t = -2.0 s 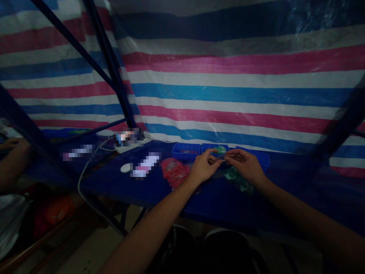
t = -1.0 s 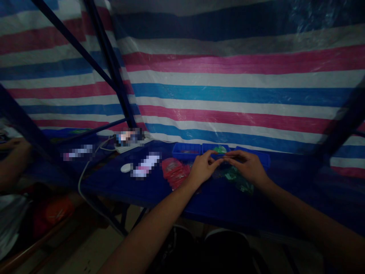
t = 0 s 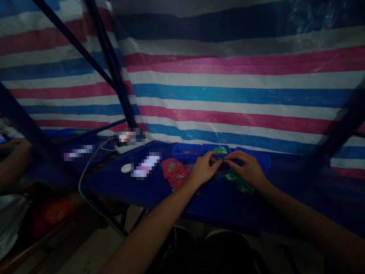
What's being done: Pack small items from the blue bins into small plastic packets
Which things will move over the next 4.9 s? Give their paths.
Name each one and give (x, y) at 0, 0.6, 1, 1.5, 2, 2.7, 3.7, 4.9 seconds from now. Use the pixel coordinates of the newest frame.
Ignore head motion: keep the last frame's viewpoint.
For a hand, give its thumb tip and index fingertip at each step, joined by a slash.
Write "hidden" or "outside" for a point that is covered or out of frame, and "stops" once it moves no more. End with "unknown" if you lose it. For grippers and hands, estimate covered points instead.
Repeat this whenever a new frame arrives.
small clear plastic packet: (222, 160) (222, 159) (222, 160) (225, 159) (224, 159) (221, 159) (247, 150) hidden
left hand: (222, 162)/(221, 155) (222, 164)/(221, 152) (223, 164)/(222, 155) (223, 158)/(225, 154) (223, 163)/(219, 156) (220, 159)/(221, 158) (228, 178)/(229, 165) (224, 160)/(221, 154)
right hand: (228, 162)/(225, 160) (226, 163)/(224, 155) (226, 163)/(224, 158) (231, 159)/(229, 155) (228, 160)/(227, 153) (224, 168)/(221, 164) (244, 149)/(241, 144) (225, 165)/(224, 156)

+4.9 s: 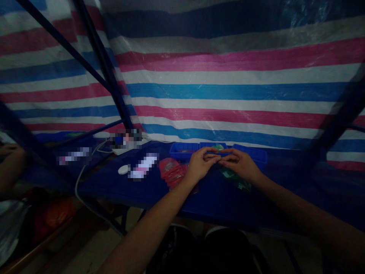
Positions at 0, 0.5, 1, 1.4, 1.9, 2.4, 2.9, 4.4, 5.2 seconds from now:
right hand: (222, 163)/(220, 154) (224, 159)/(223, 153) (222, 161)/(222, 159) (222, 160)/(222, 162) (222, 162)/(220, 157) (225, 157)/(226, 153) (221, 164)/(218, 156) (223, 161)/(221, 158) (223, 160)/(223, 154)

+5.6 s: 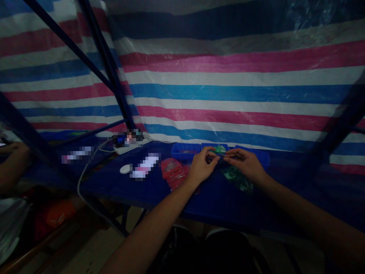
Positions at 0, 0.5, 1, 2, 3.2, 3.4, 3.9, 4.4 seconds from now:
small clear plastic packet: (222, 157) (243, 151) hidden hidden hidden hidden hidden hidden
bunch of green plastic packets: (230, 174) (230, 174) (230, 174) hidden hidden hidden (225, 174) (220, 161)
left hand: (219, 159)/(217, 151) (217, 156)/(219, 155) (214, 155)/(217, 151) (219, 161)/(222, 156) (219, 160)/(222, 157) (219, 161)/(222, 157) (220, 161)/(222, 156) (225, 166)/(224, 155)
right hand: (226, 160)/(227, 154) (243, 150)/(242, 150) (225, 176)/(219, 172) (224, 176)/(220, 174) (224, 177)/(223, 174) (220, 176)/(215, 172) (221, 177)/(214, 171) (226, 161)/(222, 158)

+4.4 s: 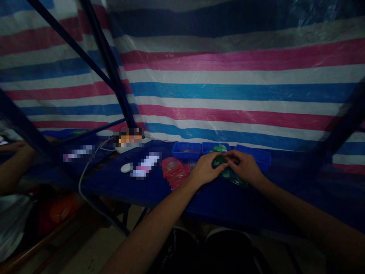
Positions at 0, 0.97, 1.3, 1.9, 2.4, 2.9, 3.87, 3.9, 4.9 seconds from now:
bunch of green plastic packets: (221, 160) (223, 155) (223, 155) (221, 154) (220, 153) (224, 153) (225, 147) (225, 146) hidden
bunch of green plastic packets: (226, 174) (226, 174) (226, 174) (226, 174) (226, 174) (226, 174) (226, 174) (226, 174) (220, 156)
left hand: (226, 165)/(225, 154) (222, 161)/(222, 152) (225, 166)/(227, 154) (221, 160)/(218, 144) (219, 158)/(223, 156) (220, 161)/(221, 150) (222, 162)/(220, 152) (223, 164)/(221, 154) (219, 160)/(222, 154)
right hand: (227, 160)/(223, 157) (227, 157)/(228, 150) (227, 156)/(229, 149) (225, 158)/(225, 156) (227, 156)/(225, 155) (231, 153)/(231, 155) (233, 153)/(229, 150) (234, 151)/(230, 147) (227, 157)/(224, 152)

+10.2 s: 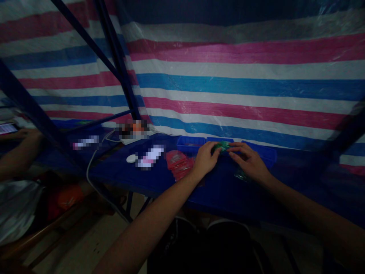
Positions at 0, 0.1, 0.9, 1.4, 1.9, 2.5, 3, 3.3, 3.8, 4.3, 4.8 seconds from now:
bunch of green plastic packets: (242, 176) (242, 176) (242, 176) (241, 175) (235, 169) (228, 151) (226, 149) (227, 149) (226, 150) (230, 152) (226, 151)
left hand: (221, 149)/(222, 145) (222, 149)/(222, 143) (238, 179)/(236, 164) (242, 184)/(246, 173) (234, 171)/(237, 169) (226, 152)/(227, 146) (225, 153)/(227, 148) (226, 153)/(224, 144) (223, 153)/(225, 146) (227, 153)/(229, 146) (224, 153)/(229, 147)
right hand: (231, 155)/(228, 153) (230, 156)/(226, 152) (226, 155)/(218, 150) (231, 148)/(224, 141) (237, 146)/(231, 141) (232, 153)/(233, 149) (232, 151)/(233, 144) (231, 153)/(233, 150) (233, 149)/(232, 148) (233, 152)/(236, 150) (232, 151)/(232, 152)

